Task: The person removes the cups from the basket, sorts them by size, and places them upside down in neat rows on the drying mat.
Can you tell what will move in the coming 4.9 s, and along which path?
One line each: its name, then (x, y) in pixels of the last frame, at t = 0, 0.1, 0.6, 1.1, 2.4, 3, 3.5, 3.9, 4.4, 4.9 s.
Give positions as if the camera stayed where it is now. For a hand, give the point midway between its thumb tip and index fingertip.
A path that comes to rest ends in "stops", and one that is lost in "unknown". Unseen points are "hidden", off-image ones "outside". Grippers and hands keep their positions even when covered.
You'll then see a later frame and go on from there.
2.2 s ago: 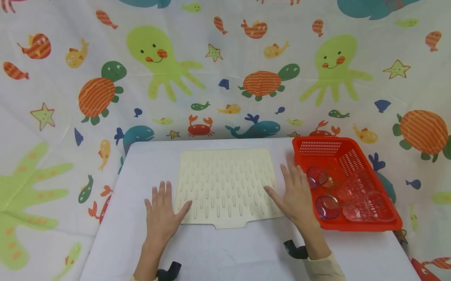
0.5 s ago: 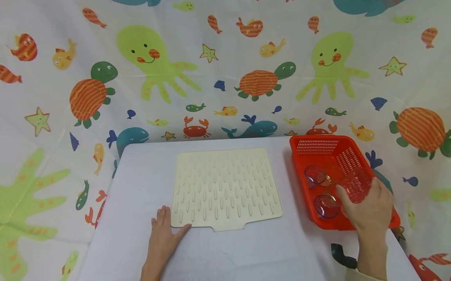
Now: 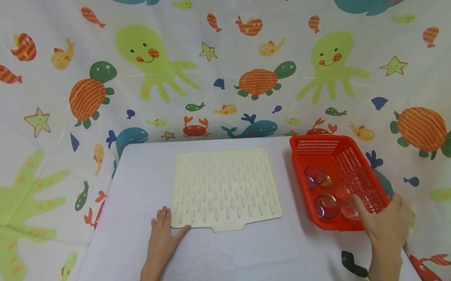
clear colorless cup: (364, 206) (364, 206) (364, 206) (365, 207) (374, 203) (374, 193) (340, 182) (310, 180) (279, 187) (261, 193)
right hand: (375, 197) (376, 199) (376, 204) (379, 208) (384, 203) (382, 190) (343, 177) (311, 178) (276, 185) (255, 193)

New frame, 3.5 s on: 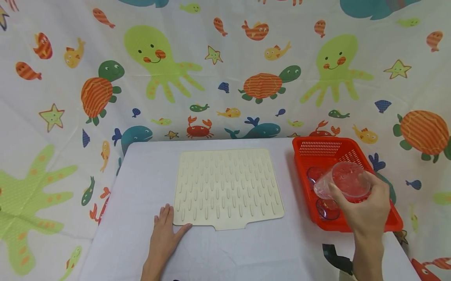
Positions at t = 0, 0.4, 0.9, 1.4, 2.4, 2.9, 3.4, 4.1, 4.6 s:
clear colorless cup: (342, 183) (313, 180) (282, 186) (263, 193) (243, 203) (238, 209) (236, 212) (234, 213) (232, 209)
right hand: (346, 178) (314, 178) (279, 185) (258, 193) (237, 204) (231, 210) (229, 215) (231, 220) (226, 217)

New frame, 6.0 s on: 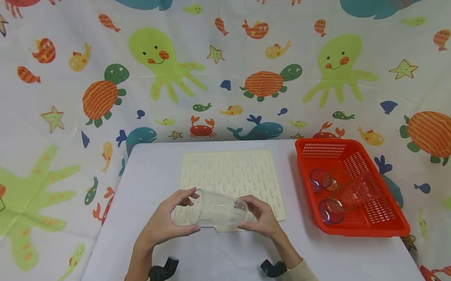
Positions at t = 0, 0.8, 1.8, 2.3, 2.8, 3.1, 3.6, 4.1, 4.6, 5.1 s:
clear colorless cup: (219, 210) (219, 207) (218, 198) (213, 178) (204, 162) (201, 157) stops
left hand: (194, 209) (199, 218) (182, 220) (176, 219) stops
right hand: (233, 214) (236, 200) (216, 184) (209, 164) (198, 149) (194, 144) (190, 145) (189, 147) (191, 145) (194, 138)

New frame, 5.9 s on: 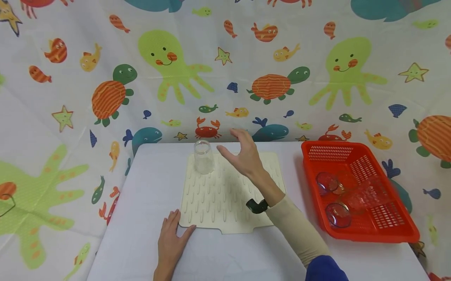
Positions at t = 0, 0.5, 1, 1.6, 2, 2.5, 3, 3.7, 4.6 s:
right hand: (220, 139) (243, 142) (273, 145) (313, 148) (341, 153) (363, 161) (378, 168) (384, 179) (380, 189)

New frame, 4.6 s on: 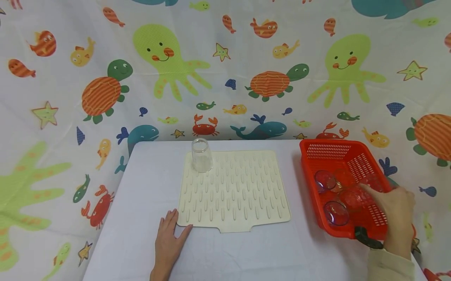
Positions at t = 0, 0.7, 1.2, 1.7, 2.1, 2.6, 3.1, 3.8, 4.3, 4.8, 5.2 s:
translucent pink cup: (362, 194) (365, 193) (386, 181) (390, 173) (380, 171) (362, 171) (338, 171) (299, 176) (275, 180) (268, 183) (269, 184)
right hand: (378, 190) (380, 186) (392, 179) (396, 171) (381, 165) (358, 165) (331, 166) (289, 174) (267, 179) (261, 183) (261, 183)

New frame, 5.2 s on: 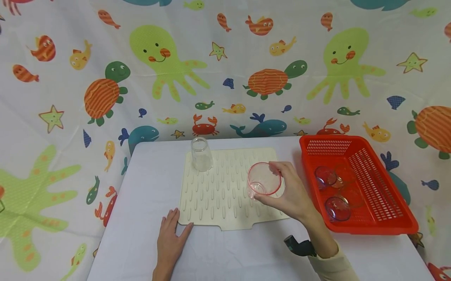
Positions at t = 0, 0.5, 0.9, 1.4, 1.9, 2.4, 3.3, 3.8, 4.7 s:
translucent pink cup: (264, 181) (263, 183) (259, 186) (252, 194) (249, 199) (248, 207) (247, 209) (245, 208) (243, 204)
left hand: (180, 219) (186, 211) (207, 201) (231, 199) (238, 200) (243, 207) (244, 211) (242, 208) (240, 205)
right hand: (259, 181) (258, 183) (254, 186) (246, 195) (243, 200) (240, 208) (242, 210) (240, 213) (232, 219)

